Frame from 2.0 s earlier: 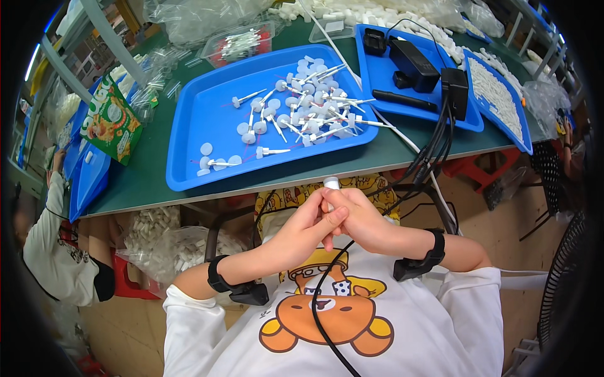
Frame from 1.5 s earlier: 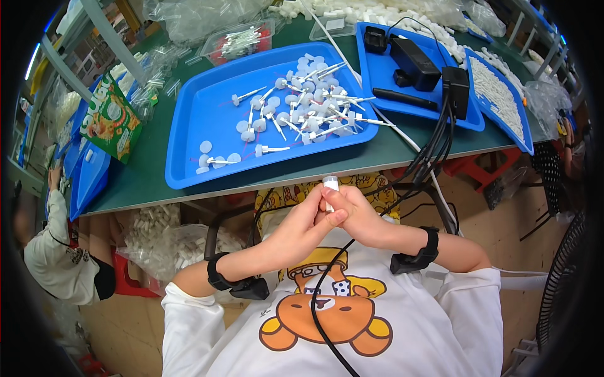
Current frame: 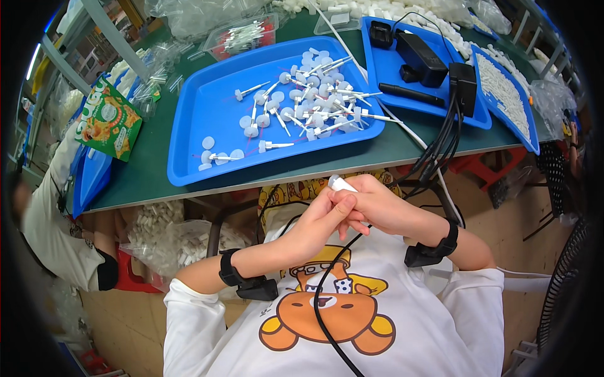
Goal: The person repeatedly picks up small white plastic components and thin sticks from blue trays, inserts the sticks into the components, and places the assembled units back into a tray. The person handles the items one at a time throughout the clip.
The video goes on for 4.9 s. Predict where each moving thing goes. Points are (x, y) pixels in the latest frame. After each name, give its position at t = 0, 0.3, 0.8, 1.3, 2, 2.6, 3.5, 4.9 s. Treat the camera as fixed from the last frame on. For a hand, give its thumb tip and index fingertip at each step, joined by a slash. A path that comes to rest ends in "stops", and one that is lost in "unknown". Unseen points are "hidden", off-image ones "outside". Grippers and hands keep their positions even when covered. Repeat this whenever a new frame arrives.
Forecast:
assembled white cylinder with translucent cap: (343, 187) (344, 186) (339, 186) (339, 190) (342, 196) (358, 248) (151, 252) hidden
left hand: (348, 195)/(357, 200) (350, 192)/(359, 199) (345, 190)/(355, 198) (347, 201)/(348, 200) (347, 215)/(351, 188) (336, 259)/(337, 238) (135, 243)/(134, 245) (275, 128)/(266, 132)
right hand: (332, 193)/(332, 213) (333, 192)/(333, 212) (328, 191)/(329, 211) (327, 195)/(324, 205) (328, 206)/(326, 201) (337, 270)/(337, 248) (348, 263)/(337, 241) (489, 97)/(489, 96)

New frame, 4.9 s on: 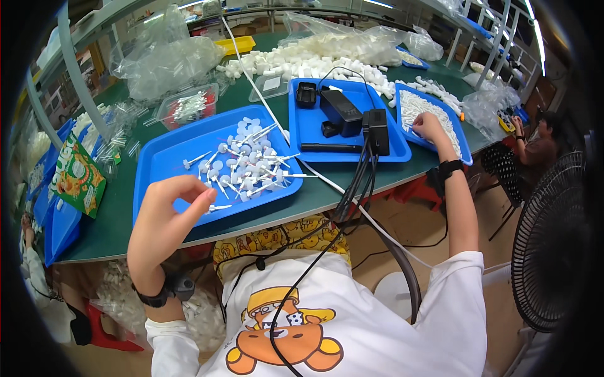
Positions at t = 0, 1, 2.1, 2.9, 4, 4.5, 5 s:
capped white stick with red wire: hidden hidden hidden hidden (207, 212) (221, 220) (231, 216)
white slit cylinder: hidden hidden hidden hidden (295, 190) (302, 200) (297, 206)
left hand: (212, 195)/(206, 198) (214, 196)/(208, 172) (194, 177)/(190, 165) (196, 177)/(191, 166) (203, 234)/(198, 206) (215, 241)/(213, 210) (226, 236)/(225, 204)
right hand: (415, 127)/(415, 126) (305, 104)/(307, 101) (325, 66)/(330, 66) (334, 92)/(338, 87) (290, 209)/(289, 176) (300, 218)/(291, 184) (291, 222)/(285, 192)

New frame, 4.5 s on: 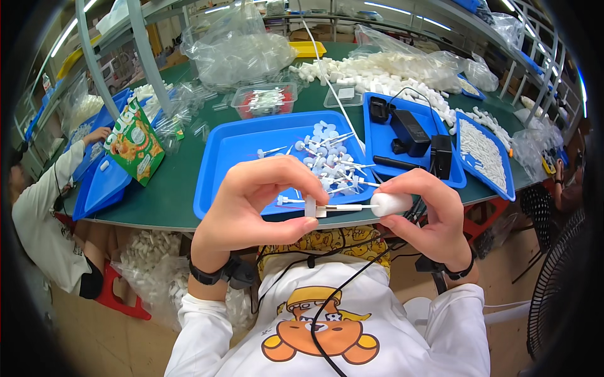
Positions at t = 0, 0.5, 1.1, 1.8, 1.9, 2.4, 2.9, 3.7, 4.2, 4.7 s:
capped white stick with red wire: (323, 208) (331, 206) (338, 212) (352, 211) (351, 211) (348, 216) (349, 217) (352, 217) (355, 218) (359, 223)
white slit cylinder: (391, 204) (385, 208) (389, 206) (383, 214) (385, 213) (383, 218) (376, 216) (379, 216) (379, 220) (382, 226)
left hand: (310, 227)/(319, 197) (320, 225)/(328, 195) (328, 232)/(334, 203) (345, 228)/(351, 195) (346, 233)/(353, 197) (338, 235)/(345, 204) (339, 234)/(345, 205) (341, 235)/(350, 207) (342, 238)/(348, 207) (349, 241)/(355, 210)
right hand: (383, 220)/(386, 188) (374, 222)/(379, 194) (376, 220)/(385, 197) (368, 232)/(382, 199) (370, 231)/(382, 198) (369, 238)/(383, 198) (379, 233)/(373, 220) (380, 236)/(370, 204) (377, 237)/(368, 206) (368, 237)/(373, 217)

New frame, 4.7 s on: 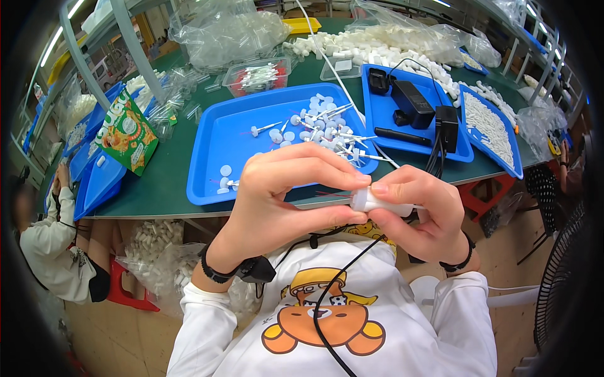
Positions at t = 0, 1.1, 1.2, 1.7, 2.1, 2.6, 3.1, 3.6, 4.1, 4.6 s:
capped white stick with red wire: (361, 200) (377, 172) (378, 171) (389, 179) (384, 173) (376, 172) (375, 175) (385, 181) (394, 179) (426, 168)
white slit cylinder: (387, 203) (370, 194) (371, 193) (376, 198) (371, 192) (356, 180) (356, 181) (366, 188) (368, 184) (399, 171)
left hand: (350, 221)/(355, 185) (361, 191)/(354, 167) (363, 191)/(356, 168) (367, 195)/(363, 169) (363, 186)/(362, 169) (365, 196)/(356, 164) (365, 191)/(355, 174) (362, 197)/(356, 168) (358, 201)/(362, 174) (285, 192)/(282, 161)
right hand: (371, 215)/(376, 193) (383, 197)/(376, 157) (383, 195)/(378, 155) (401, 182)/(377, 163) (391, 181)/(374, 158) (377, 185)/(372, 155) (372, 191)/(375, 158) (367, 210)/(373, 164) (375, 200)/(379, 165) (406, 177)/(414, 152)

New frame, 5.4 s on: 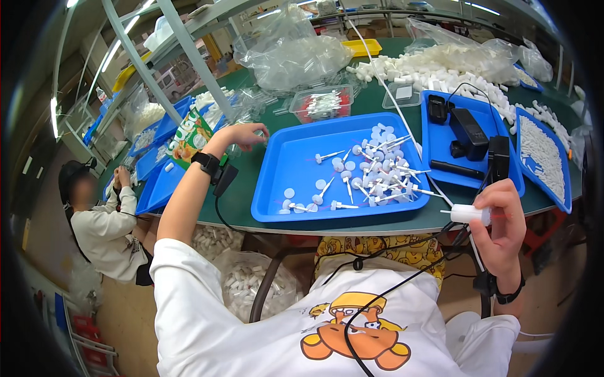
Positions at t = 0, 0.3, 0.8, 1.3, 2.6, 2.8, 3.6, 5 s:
capped white stick with red wire: (484, 217) (478, 218) (471, 250) (474, 265) (442, 248) (442, 251) (423, 252) (424, 222)
white slit cylinder: (466, 214) (460, 217) (447, 244) (444, 263) (420, 252) (420, 254) (402, 255) (416, 239)
clear plastic tube: hidden (261, 137) hidden hidden (397, 257) (398, 259) (395, 256) (412, 246)
left hand: (265, 141)/(266, 138) (265, 144)/(263, 141) (326, 214)/(352, 175) (398, 285)/(406, 237) (411, 278)/(395, 259) (407, 280)/(398, 262) (399, 272)/(410, 252) (418, 229)/(430, 248)
right hand: (468, 225)/(481, 204) (463, 228)/(475, 207) (444, 261)/(462, 238) (437, 281)/(460, 253) (422, 264)/(429, 236) (420, 268)/(428, 240) (407, 264)/(405, 240) (417, 252)/(413, 189)

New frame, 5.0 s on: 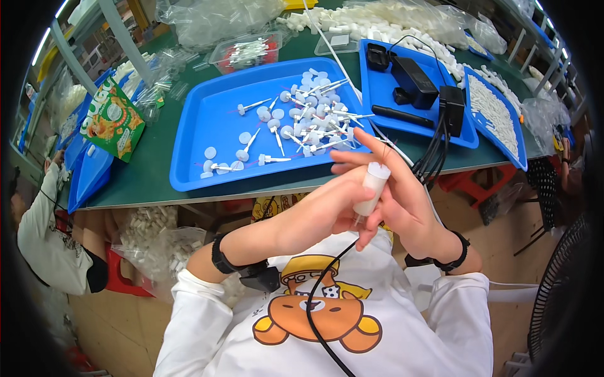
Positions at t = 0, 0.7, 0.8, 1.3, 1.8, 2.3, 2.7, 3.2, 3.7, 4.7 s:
capped white stick with red wire: (378, 172) (344, 205) (343, 202) (334, 196) (332, 192) (332, 191) (333, 191) (333, 190) (330, 195) (332, 190)
white slit cylinder: (370, 192) (343, 215) (341, 210) (334, 204) (331, 200) (332, 198) (334, 199) (334, 196) (329, 204) (334, 198)
left hand: (373, 180)/(388, 203) (353, 222)/(360, 224) (351, 210)/(358, 220) (342, 204)/(348, 215) (338, 200)/(344, 213) (339, 196)/(348, 207) (340, 199)/(349, 204) (341, 194)/(349, 205) (338, 201)/(345, 210) (338, 194)/(353, 204)
right hand: (378, 209)/(358, 134) (324, 221)/(322, 214) (322, 217)/(320, 211) (320, 210)/(318, 212) (311, 203)/(319, 215) (313, 198)/(319, 215) (316, 202)/(316, 207) (314, 197)/(317, 206) (312, 221)/(319, 215) (321, 205)/(324, 209)

